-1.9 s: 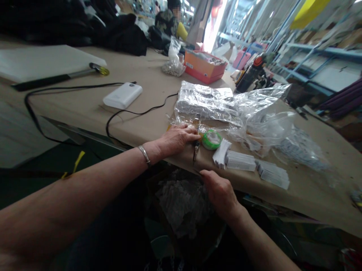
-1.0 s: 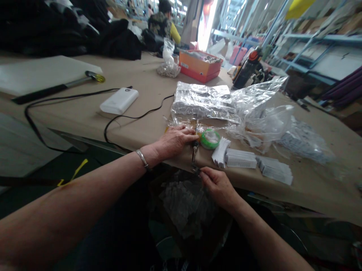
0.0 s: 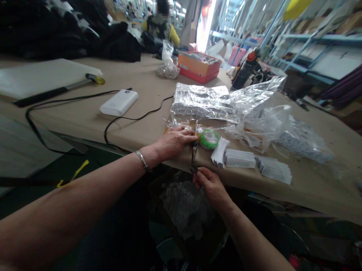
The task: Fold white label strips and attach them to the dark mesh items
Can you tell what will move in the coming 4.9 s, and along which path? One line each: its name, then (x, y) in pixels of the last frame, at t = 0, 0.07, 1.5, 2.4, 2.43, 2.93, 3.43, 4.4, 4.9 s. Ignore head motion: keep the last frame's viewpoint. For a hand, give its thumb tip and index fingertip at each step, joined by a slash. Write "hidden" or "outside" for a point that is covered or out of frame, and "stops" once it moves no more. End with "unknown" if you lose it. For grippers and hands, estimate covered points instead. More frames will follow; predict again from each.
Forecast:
pink-handled snips: (194, 172) (194, 172) (189, 179) (193, 172) (193, 172) (193, 176) (199, 168) (278, 172) (317, 174)
right hand: (196, 174)/(194, 181) (196, 173)/(193, 179) (192, 179)/(186, 180) (189, 175)/(185, 176) (188, 176)/(185, 177) (189, 177)/(185, 177) (196, 177)/(190, 174) (314, 170)/(305, 160) (285, 159)/(276, 152)

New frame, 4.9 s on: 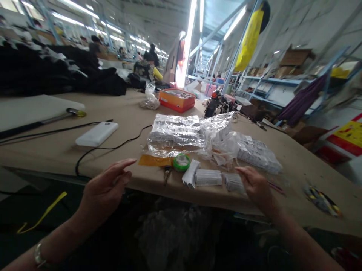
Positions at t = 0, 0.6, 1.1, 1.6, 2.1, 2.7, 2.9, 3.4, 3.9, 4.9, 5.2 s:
white label strip: hidden hidden hidden (192, 198) (183, 219) (184, 224) (184, 223) (182, 225) (182, 228) (175, 228) (173, 230)
white label strip: hidden hidden hidden hidden hidden (193, 214) (185, 222) hidden hidden hidden hidden
white label strip: hidden hidden hidden hidden hidden hidden hidden hidden (234, 192) (175, 227) hidden
left hand: (131, 174)/(135, 163) (145, 239)/(153, 227) (163, 245)/(171, 238) (192, 205)/(196, 206) (190, 210)/(191, 209) (193, 212)/(197, 215) (192, 212)/(194, 214) (190, 215)/(193, 215) (191, 218)/(191, 219) (184, 215)/(186, 217) (183, 217)/(186, 219)
right hand: (242, 175)/(235, 169) (196, 170)/(195, 171) (198, 193)/(191, 187) (198, 211)/(193, 213) (208, 195)/(205, 185) (200, 215)/(196, 217) (190, 229)/(185, 232) (204, 221)/(199, 211) (239, 201)/(234, 193) (180, 234)/(174, 237) (179, 242)/(175, 233)

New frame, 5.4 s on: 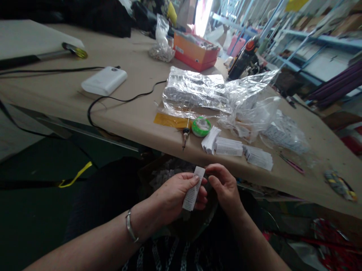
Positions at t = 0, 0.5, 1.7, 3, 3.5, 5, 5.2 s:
white label strip: (193, 189) (195, 196) (182, 189) (181, 193) stops
left hand: (201, 177)/(205, 182) (207, 184)/(204, 196) (193, 176)/(193, 185) (194, 179)/(192, 188) (195, 181)/(193, 190) (193, 180)/(190, 191) (192, 181)/(190, 192)
right hand: (209, 181)/(206, 172) (202, 187)/(197, 182) (192, 173)/(191, 174) (193, 176)/(188, 165) (190, 175)/(188, 176) (191, 177)/(190, 177) (190, 179)/(190, 178)

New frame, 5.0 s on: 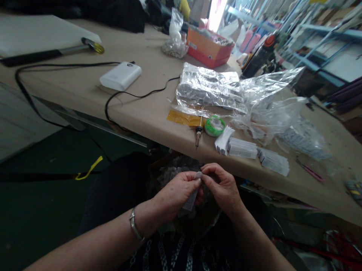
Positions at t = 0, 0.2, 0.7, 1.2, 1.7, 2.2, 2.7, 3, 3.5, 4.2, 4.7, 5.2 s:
white label strip: (193, 191) (193, 191) (197, 180) (196, 180) (197, 180) (197, 180) (191, 169) (194, 160) (194, 157) (194, 155) (193, 164) hidden
left hand: (206, 180)/(203, 191) (206, 180)/(203, 192) (203, 183)/(199, 195) (205, 180)/(201, 194) (205, 180)/(201, 195) (205, 177)/(200, 193) (200, 173)/(199, 184) (194, 162)/(196, 165) (192, 154)/(195, 160) (192, 152)/(195, 157) (189, 160)/(191, 164) (187, 168)/(189, 171)
right hand: (204, 177)/(203, 177) (203, 178)/(203, 178) (200, 181)/(202, 181) (202, 177)/(201, 179) (201, 177)/(201, 179) (200, 176)/(201, 179) (195, 170)/(197, 175) (196, 161)/(198, 165) (198, 157)/(198, 159) (199, 154)/(198, 156) (204, 164)/(203, 164) (225, 157)/(224, 151)

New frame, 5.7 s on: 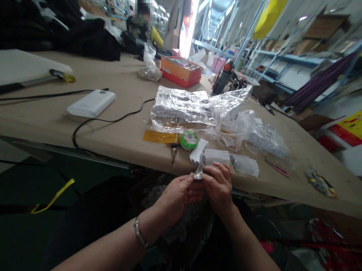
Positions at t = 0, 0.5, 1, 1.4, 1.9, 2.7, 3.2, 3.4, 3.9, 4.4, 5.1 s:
white label strip: (199, 170) (201, 163) (201, 159) (204, 157) (202, 181) (193, 199) (192, 200) (193, 199) (190, 202) (191, 203) (187, 200)
white label strip: hidden hidden hidden hidden hidden (219, 170) (194, 198) hidden hidden hidden hidden
white label strip: hidden hidden hidden hidden hidden hidden hidden hidden hidden (234, 180) (188, 198)
left hand: (198, 175)/(203, 180) (203, 169)/(207, 175) (202, 176)/(203, 183) (207, 171)/(206, 165) (207, 171)/(210, 174) (198, 187)/(202, 190) (201, 187)/(204, 189) (202, 189)/(203, 190) (197, 189)/(199, 192) (198, 190)/(201, 194) (198, 188)/(199, 190)
right hand: (205, 178)/(201, 178) (211, 162)/(209, 162) (204, 164)/(202, 167) (209, 161)/(205, 159) (212, 198)/(207, 197) (221, 176)/(217, 175) (199, 203)/(193, 205) (198, 204)/(191, 205) (240, 181)/(240, 171) (236, 189)/(234, 187) (191, 206)/(186, 209)

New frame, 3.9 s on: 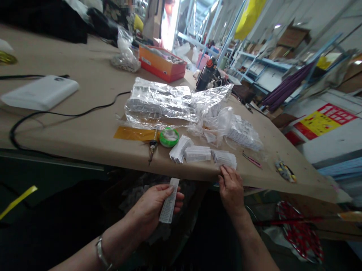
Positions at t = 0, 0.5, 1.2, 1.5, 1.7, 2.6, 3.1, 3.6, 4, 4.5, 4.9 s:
white label strip: (169, 201) (170, 202) (164, 200) (164, 201) (167, 208) (163, 214) (161, 213) (159, 209) (155, 185) (147, 176) (147, 174)
white label strip: hidden (212, 175) (165, 197) hidden hidden hidden hidden hidden hidden hidden hidden
left hand: (176, 188)/(179, 190) (177, 189)/(180, 192) (176, 186)/(178, 189) (173, 187)/(177, 190) (176, 192)/(179, 198) (175, 199)/(175, 206) (174, 198)/(173, 206) (171, 195)/(169, 206) (160, 187)/(163, 189) (145, 174)/(150, 177) (144, 172)/(150, 174)
right hand: (220, 176)/(220, 166) (214, 183)/(212, 182) (169, 205)/(164, 209) (180, 198)/(178, 189) (178, 198)/(173, 184) (174, 196)/(171, 182) (175, 194)/(169, 187) (169, 190)/(173, 194) (159, 184)/(161, 187) (151, 174)/(152, 178) (152, 171)/(152, 175)

